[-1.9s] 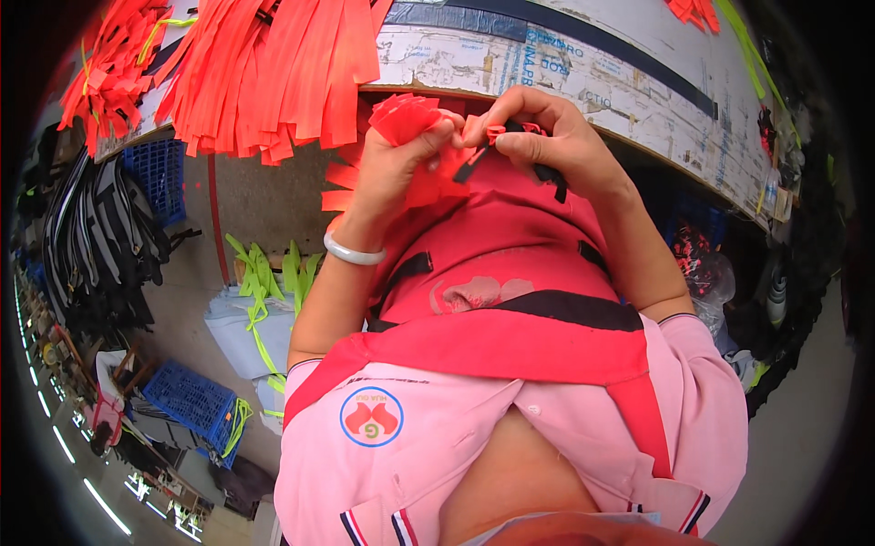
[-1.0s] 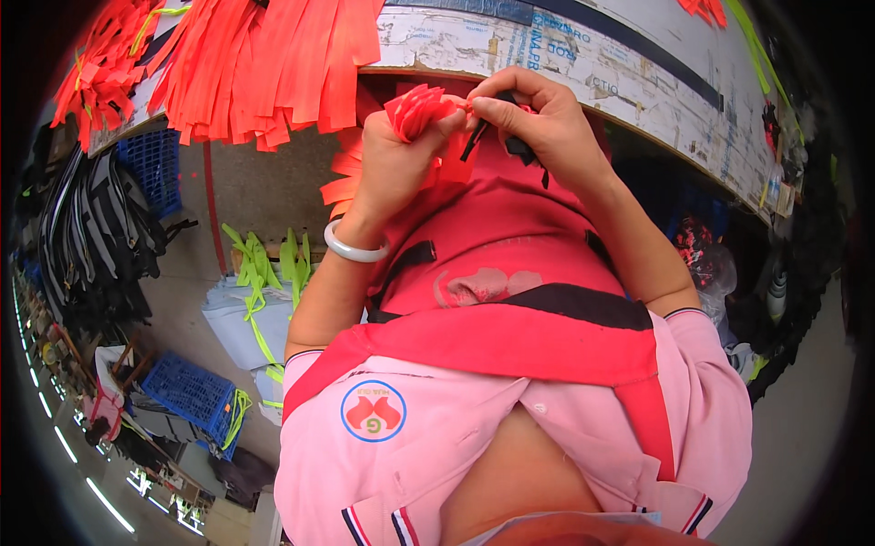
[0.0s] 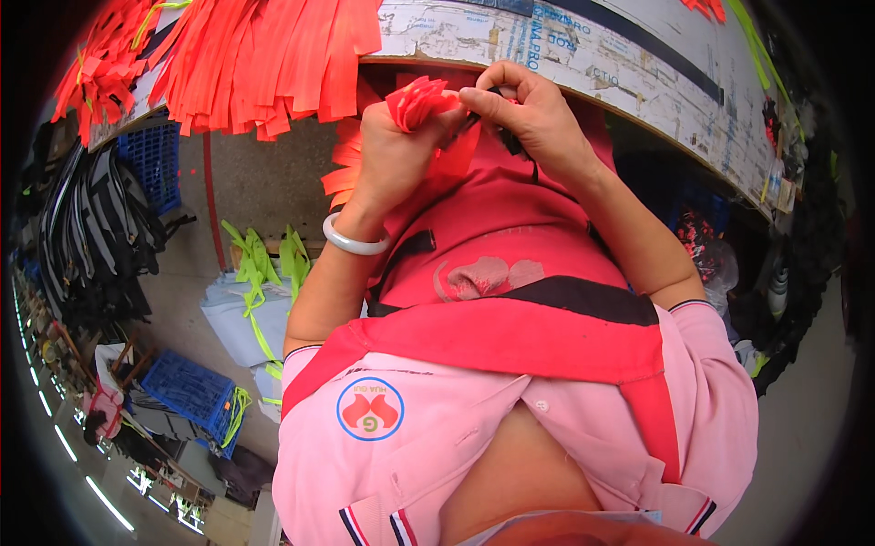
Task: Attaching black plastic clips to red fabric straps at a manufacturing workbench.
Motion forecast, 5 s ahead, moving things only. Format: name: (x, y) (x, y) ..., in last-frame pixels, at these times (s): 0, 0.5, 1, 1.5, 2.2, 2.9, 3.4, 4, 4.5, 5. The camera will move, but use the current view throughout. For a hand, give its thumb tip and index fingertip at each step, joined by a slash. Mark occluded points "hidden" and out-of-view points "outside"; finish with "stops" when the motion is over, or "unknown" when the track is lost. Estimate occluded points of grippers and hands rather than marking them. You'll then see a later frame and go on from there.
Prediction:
bundle of red fabric straps: (417, 106) (388, 98) (385, 103) (394, 109) (379, 111) (404, 118) (406, 135) (414, 131) (425, 145) (393, 112)
handful of black plastic clips: (511, 136) (526, 135) (519, 147) (530, 155) (527, 160) (505, 155) (489, 127) (488, 122) (498, 129) (506, 123)
black plastic clip: (462, 130) (440, 130) (437, 142) (442, 152) (440, 153) (476, 130) hidden hidden hidden (447, 148)
red fabric strap: (458, 147) (485, 116) (469, 131) (477, 150) (465, 149) (457, 160) (443, 144) (450, 132) (452, 142) (456, 135)
left hand: (460, 110)/(458, 104) (445, 105)/(447, 98) (440, 116)/(448, 110) (447, 129)/(452, 124) (434, 127)/(444, 116) (452, 125)/(452, 118) (437, 133)/(444, 117) (446, 135)/(453, 127) (453, 142)/(462, 131) (449, 125)/(451, 117)
right hand: (471, 94)/(478, 104) (488, 91)/(481, 91) (476, 123)/(473, 123) (480, 138)/(483, 141) (476, 130)/(477, 129) (472, 106)/(468, 104) (452, 138)/(451, 115) (456, 133)/(458, 117) (461, 137)/(466, 121) (467, 129)/(472, 118)

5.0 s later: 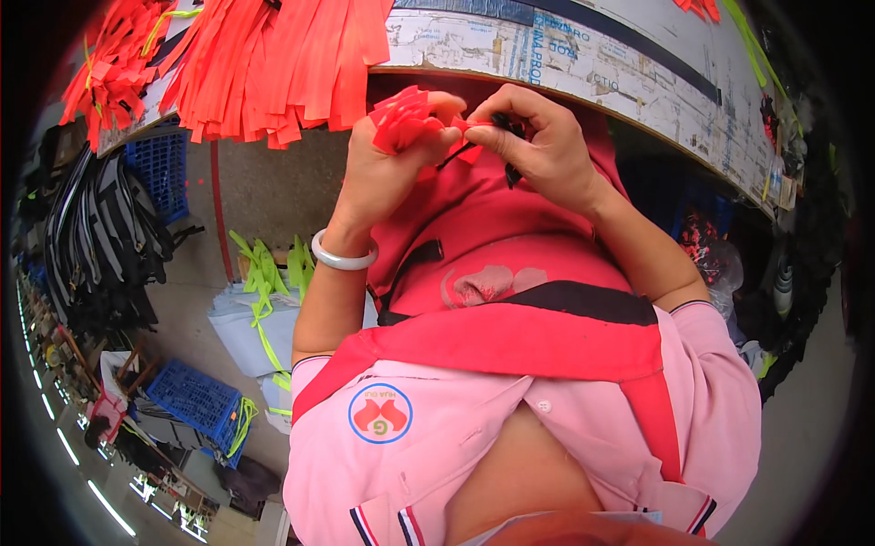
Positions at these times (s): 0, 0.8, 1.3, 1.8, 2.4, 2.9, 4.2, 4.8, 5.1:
bundle of red fabric straps: (403, 120) (401, 131) (380, 110) (386, 113) (412, 142) (432, 147) (389, 127) (401, 126) (412, 128)
handful of black plastic clips: (511, 130) outside (450, 70) (483, 107) (487, 156) (481, 138) (496, 145) stops
black plastic clip: (455, 154) outside hidden hidden hidden hidden hidden hidden hidden
black plastic clip: hidden hidden hidden hidden hidden hidden (474, 149) (458, 144) (476, 151)
red fabric strap: (466, 139) (311, 37) (311, 37) hidden hidden hidden hidden hidden hidden
red fabric strap: hidden hidden hidden (417, 158) (437, 145) (433, 108) (427, 174) (431, 177) (433, 179)
left hand: (457, 132)/(459, 124) (444, 142)/(444, 143) (427, 120)/(422, 109) (422, 113)/(423, 109) (436, 124)/(431, 127) (464, 145)/(464, 136) (429, 126)/(436, 117) (435, 124)/(440, 115) (442, 127)/(448, 128)
right hand: (475, 136)/(479, 125) outside (412, 84)/(410, 80) (447, 114)/(454, 117) (446, 132)/(450, 139) (443, 95)/(448, 112) (458, 108)/(447, 111) (454, 102)/(439, 111) (447, 110)/(442, 114)

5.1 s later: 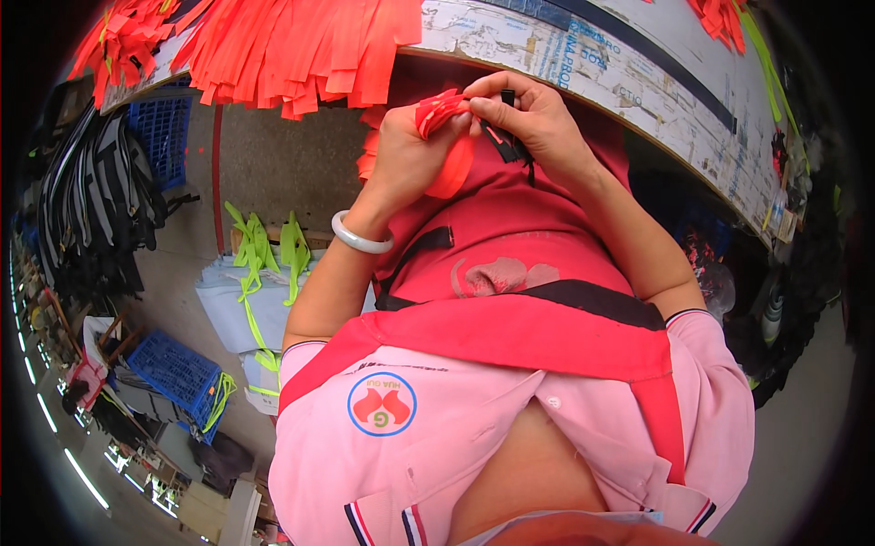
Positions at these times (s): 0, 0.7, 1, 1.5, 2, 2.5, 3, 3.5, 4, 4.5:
bundle of red fabric straps: (437, 113) (411, 102) (389, 95) (396, 98) (403, 100) (419, 109) (432, 106) (435, 113) (433, 109) (482, 96)
handful of black plastic clips: (517, 145) (525, 148) (536, 132) (527, 150) (525, 154) (515, 146) (511, 115) (506, 119) (507, 116) (555, 127)
black plastic clip: (500, 145) (477, 134) (459, 138) (454, 151) (464, 158) (476, 146) (461, 149) (467, 151) (466, 147) (524, 124)
red fabric strap: (453, 167) (441, 158) (481, 119) (472, 141) (473, 146) (465, 147) (478, 148) (457, 149) (470, 126) (520, 146)
left hand: (469, 116)/(475, 118) (460, 108)/(461, 95) (440, 102)/(447, 93) (444, 111)/(454, 103) (451, 119)/(457, 113) (458, 124)/(460, 117) (461, 116)/(464, 109) (459, 121)/(467, 109) (462, 114)/(468, 106) (518, 100)/(527, 100)
right hand: (477, 100)/(470, 103) (478, 104)/(471, 112) (498, 76)/(490, 82) (475, 119)/(479, 121) (474, 123)/(481, 127) (476, 108)/(474, 109) (470, 116)/(470, 106) (468, 127)/(469, 108) (467, 121)/(470, 104) (536, 94)/(538, 101)

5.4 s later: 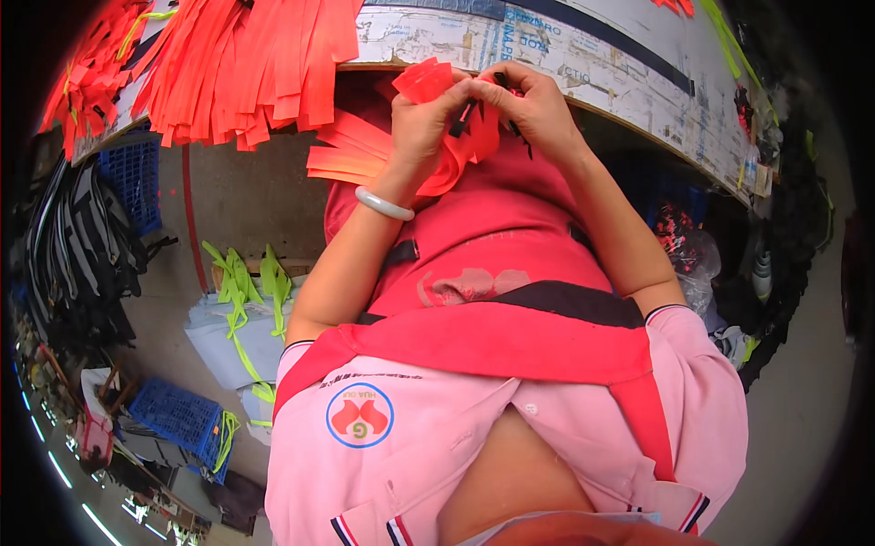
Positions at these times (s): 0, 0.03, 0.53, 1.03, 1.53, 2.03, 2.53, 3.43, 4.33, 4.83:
bundle of red fabric straps: (424, 85) (423, 85) (350, 95) (365, 96) (386, 95) (362, 84) (385, 94) (424, 103) (400, 129) (403, 135)
handful of black plastic clips: (513, 120) (512, 121) (502, 138) (419, 17) (434, 81) (475, 56) (469, 98) (489, 128) (506, 130) (516, 130)
black plastic clip: (462, 119) (461, 120) (437, 148) outside outside outside hidden hidden hidden hidden
red fabric strap: (481, 134) (481, 135) (439, 72) (238, 11) (238, 11) (238, 11) (238, 11) hidden hidden hidden
red fabric strap: hidden hidden hidden hidden hidden (408, 98) (430, 132) (437, 164) (430, 172) (433, 179)
left hand: (467, 85)/(465, 75) (466, 84)/(464, 76) (381, 76)/(387, 75) (393, 89)/(400, 87) (431, 115)/(424, 99) (405, 80)/(411, 84) (426, 98)/(428, 96) (466, 118)/(464, 118) (443, 133)/(446, 127) (444, 139)/(445, 135)
right hand: (479, 86)/(482, 95) (477, 89)/(479, 95) (443, 104)/(429, 98) outside (409, 96)/(405, 88) (435, 57)/(432, 63) (442, 99)/(447, 103) (449, 80)/(444, 98) (469, 83)/(445, 100) (475, 84)/(454, 92)

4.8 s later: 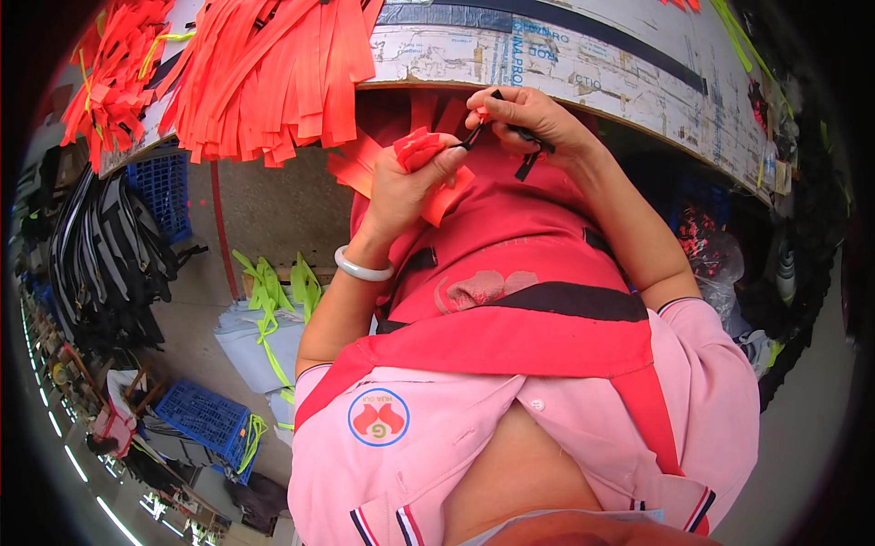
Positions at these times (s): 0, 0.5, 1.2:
bundle of red fabric straps: (420, 150) (426, 124) (396, 132)
handful of black plastic clips: (529, 141) (519, 137) (501, 128)
black plastic clip: (472, 135) (477, 114) (474, 82)
red fabric strap: (451, 191) (454, 182) (431, 172)
left hand: (459, 153)/(461, 148) (465, 129)/(467, 125) (431, 132)/(439, 114)
right hand: (486, 97)/(467, 106) (490, 90)/(470, 91) (459, 87)/(448, 84)

